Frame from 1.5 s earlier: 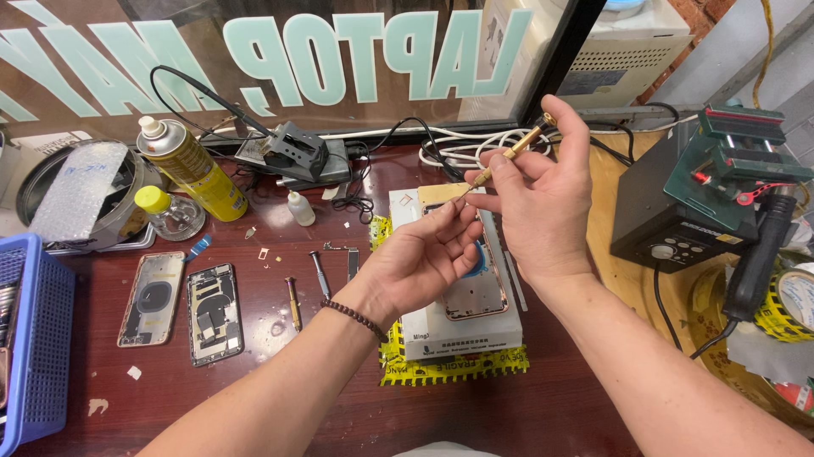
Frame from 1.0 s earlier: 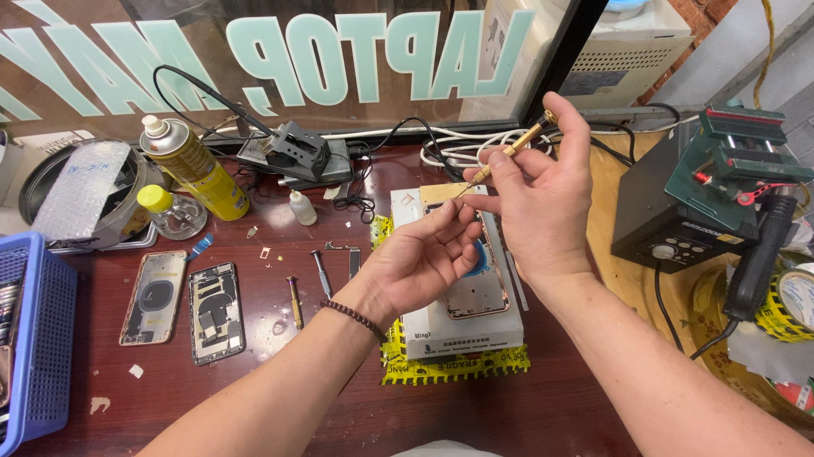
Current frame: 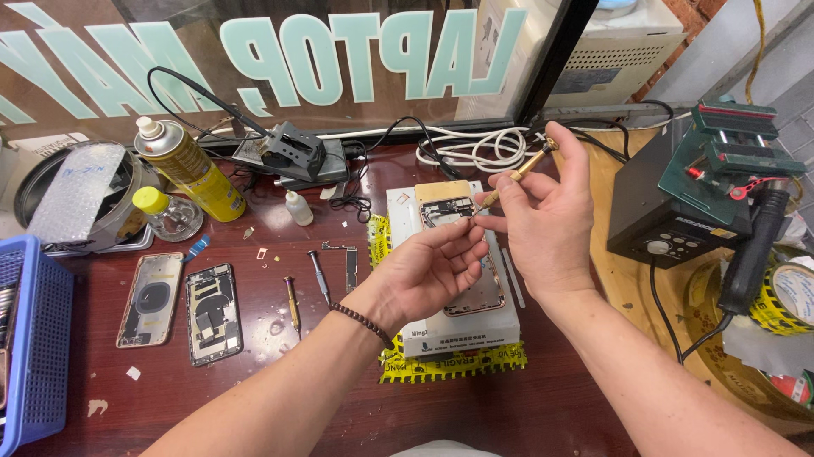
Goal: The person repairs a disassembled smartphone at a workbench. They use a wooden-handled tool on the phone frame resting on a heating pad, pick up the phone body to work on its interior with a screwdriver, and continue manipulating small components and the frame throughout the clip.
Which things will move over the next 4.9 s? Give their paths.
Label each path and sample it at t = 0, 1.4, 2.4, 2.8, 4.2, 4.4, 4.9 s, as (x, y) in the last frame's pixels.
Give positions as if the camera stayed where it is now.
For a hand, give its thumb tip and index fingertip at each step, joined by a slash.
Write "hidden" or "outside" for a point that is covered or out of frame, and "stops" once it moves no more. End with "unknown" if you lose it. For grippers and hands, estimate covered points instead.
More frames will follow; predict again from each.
gold precision screwdriver: (516, 175) (530, 164) (527, 162) (521, 164) (498, 160) stops
left hand: (460, 220)/(472, 225) (435, 188)/(435, 186) (389, 216)/(391, 210) (403, 228)/(408, 223) (437, 200)/(432, 184) (440, 200)/(437, 186) (442, 201)/(439, 188)
right hand: (501, 179)/(544, 126) (520, 164)/(564, 123) (519, 160)/(566, 116) (512, 164)/(554, 122) (490, 157)/(537, 112) stops

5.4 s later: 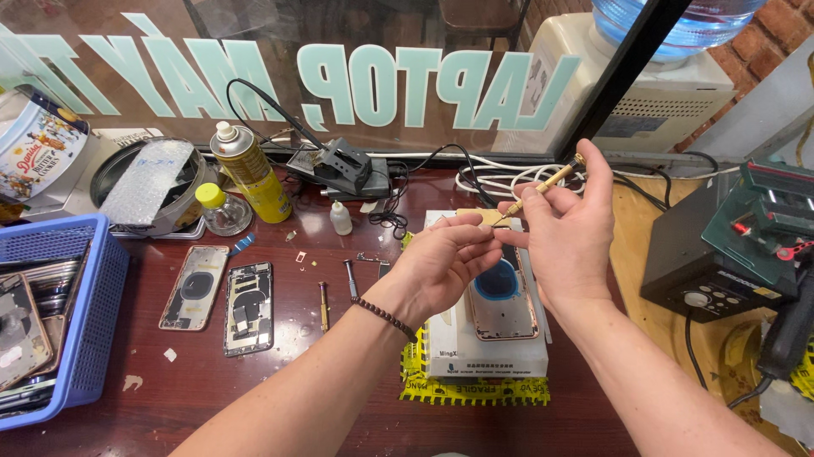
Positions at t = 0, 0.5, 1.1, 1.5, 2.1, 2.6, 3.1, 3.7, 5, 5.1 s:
left hand: (483, 227)/(477, 216) (482, 224)/(481, 215) (481, 226)/(480, 217) (473, 219)/(476, 213) (468, 214)/(473, 212) (466, 216)/(476, 211) (468, 219)/(478, 213) (470, 221)/(481, 209) (512, 293)/(498, 232) (519, 292)/(502, 229)
right hand: (525, 191)/(579, 145) (532, 189)/(582, 146) (530, 191)/(578, 147) (537, 181)/(588, 145) (524, 175)/(582, 130) (517, 179)/(572, 133) (518, 181)/(570, 138) (519, 188)/(568, 149) (539, 187)/(560, 170) (537, 192)/(556, 180)

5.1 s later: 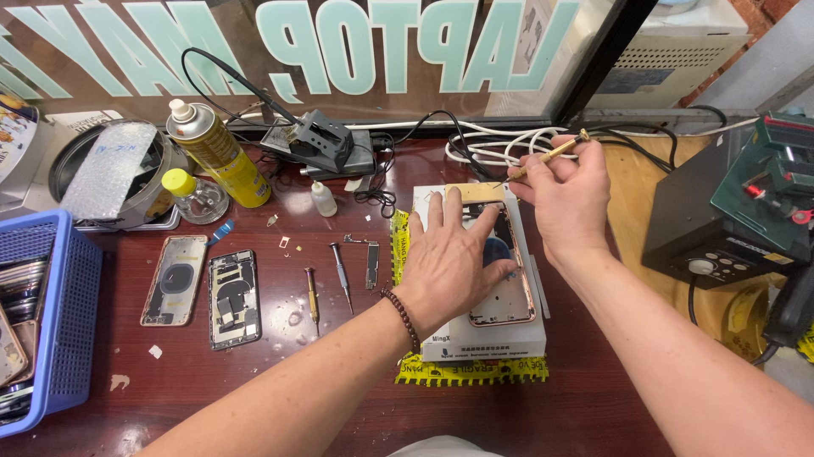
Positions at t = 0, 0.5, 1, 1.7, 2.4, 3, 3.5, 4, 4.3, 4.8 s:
gold precision screwdriver: (544, 159) (517, 165) (516, 168) (511, 172) (492, 179) stops
left hand: (514, 268)/(494, 202) (512, 271)/(483, 215) stops
right hand: (532, 159)/(552, 145) (506, 170)/(545, 115) (503, 175)/(538, 122) (501, 177)/(531, 122) (493, 173)/(493, 137) (498, 168)/(494, 131) (498, 169)/(493, 134) (488, 166)/(487, 137) (488, 164)/(490, 138) (495, 170)/(494, 135)

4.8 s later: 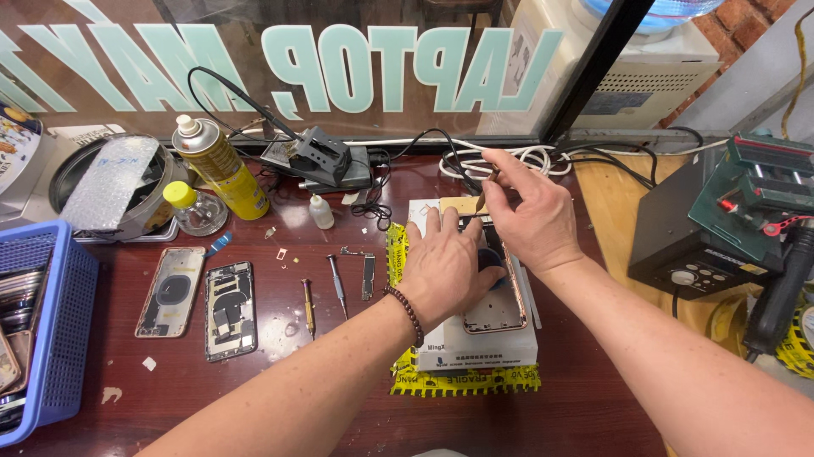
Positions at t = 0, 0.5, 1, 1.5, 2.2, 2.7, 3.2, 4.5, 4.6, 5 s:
gold precision screwdriver: (485, 193) (471, 186) (533, 152) (509, 179) (461, 195) (398, 211) (456, 208) (502, 181) (502, 180) (525, 136)
black phone body with exposed internals: (230, 311) (230, 311) (230, 311) (230, 311) (232, 311) (282, 240) (396, 253) (448, 269) stops
left hand: (501, 277)/(473, 231) (500, 271)/(474, 219) (477, 228)/(452, 208) (261, 296)/(201, 296) (270, 313)/(209, 306) (347, 242)/(269, 200) (363, 163)/(417, 183) (396, 159)/(474, 170) (392, 164)/(464, 171) (397, 177)/(479, 190)
right hand: (488, 185)/(487, 152) (468, 195)/(466, 160) (534, 152)/(573, 105) (507, 156)/(494, 153) (459, 175)/(444, 176) (376, 210)/(372, 223) (430, 218)/(429, 220) (470, 194)/(470, 131) (470, 192)/(472, 129) (528, 100)/(498, 112)

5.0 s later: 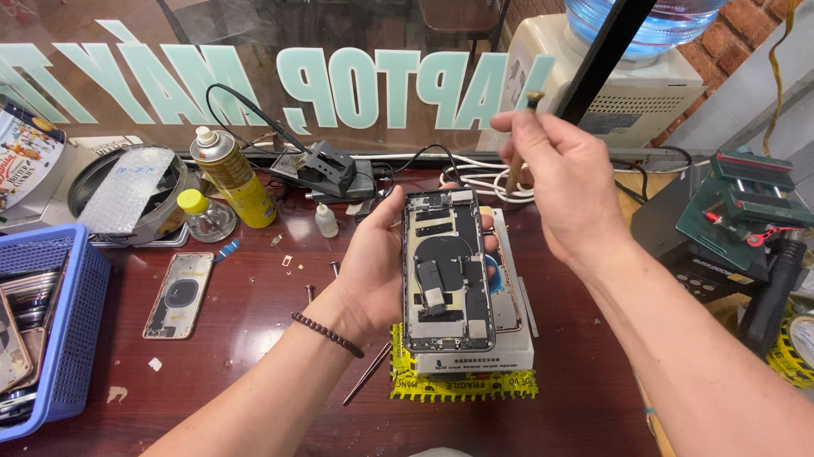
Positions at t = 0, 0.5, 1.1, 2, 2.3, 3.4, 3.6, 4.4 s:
gold precision screwdriver: (520, 150) (536, 177) (544, 302) hidden hidden hidden hidden hidden
gold screwdriver with purple neck: (312, 320) (312, 320) (312, 320) (312, 320) (312, 320) (366, 144) (416, 145) (421, 148)
black phone body with exposed internals: (446, 270) (425, 275) (371, 274) (260, 297) (215, 298) (374, 272) (403, 273) (413, 268)
left hand: (400, 188)/(478, 200) (387, 196)/(446, 203) (311, 208)/(373, 209) (210, 240)/(278, 234) (190, 242)/(251, 237) (343, 190)/(412, 189) (361, 189)/(436, 192) (371, 186)/(439, 199)
right hand: (522, 116)/(495, 128) (542, 164)/(536, 161) (537, 309)/(542, 299) (377, 229)/(374, 225) (361, 295)/(368, 294) (404, 155)/(446, 82) (426, 159)/(468, 87) (418, 167)/(440, 110)

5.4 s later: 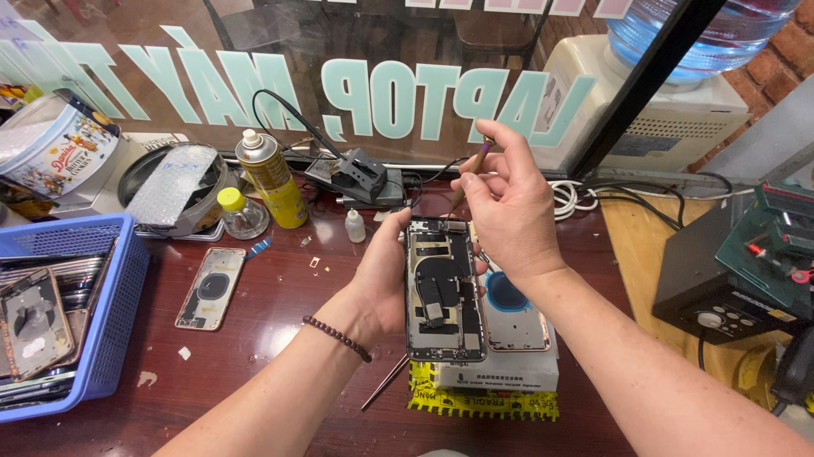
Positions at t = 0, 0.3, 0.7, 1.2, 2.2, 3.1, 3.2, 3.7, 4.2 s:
gold screwdriver with purple neck: (468, 179) (490, 172) (550, 217) (540, 238) (529, 238) (542, 224) (558, 219) (557, 183) (579, 290)
black phone body with exposed internals: (444, 288) (443, 288) (435, 286) (436, 285) (438, 285) (439, 283) (440, 282) (446, 280) (425, 279)
left hand: (415, 206)/(472, 230) (413, 205)/(470, 231) (405, 210)/(465, 228) (406, 211)/(467, 233) (408, 209)/(468, 231) (406, 210)/(468, 230) (405, 207)/(468, 225) (414, 200)/(478, 220) (383, 210)/(437, 214)
right hand: (465, 177)/(478, 126) (489, 166)/(514, 122) (554, 208)/(566, 205) (543, 233)/(552, 235) (535, 246)/(501, 224) (549, 234)/(528, 215) (557, 210)/(544, 202) (554, 170)/(534, 175) (573, 289)/(574, 281)

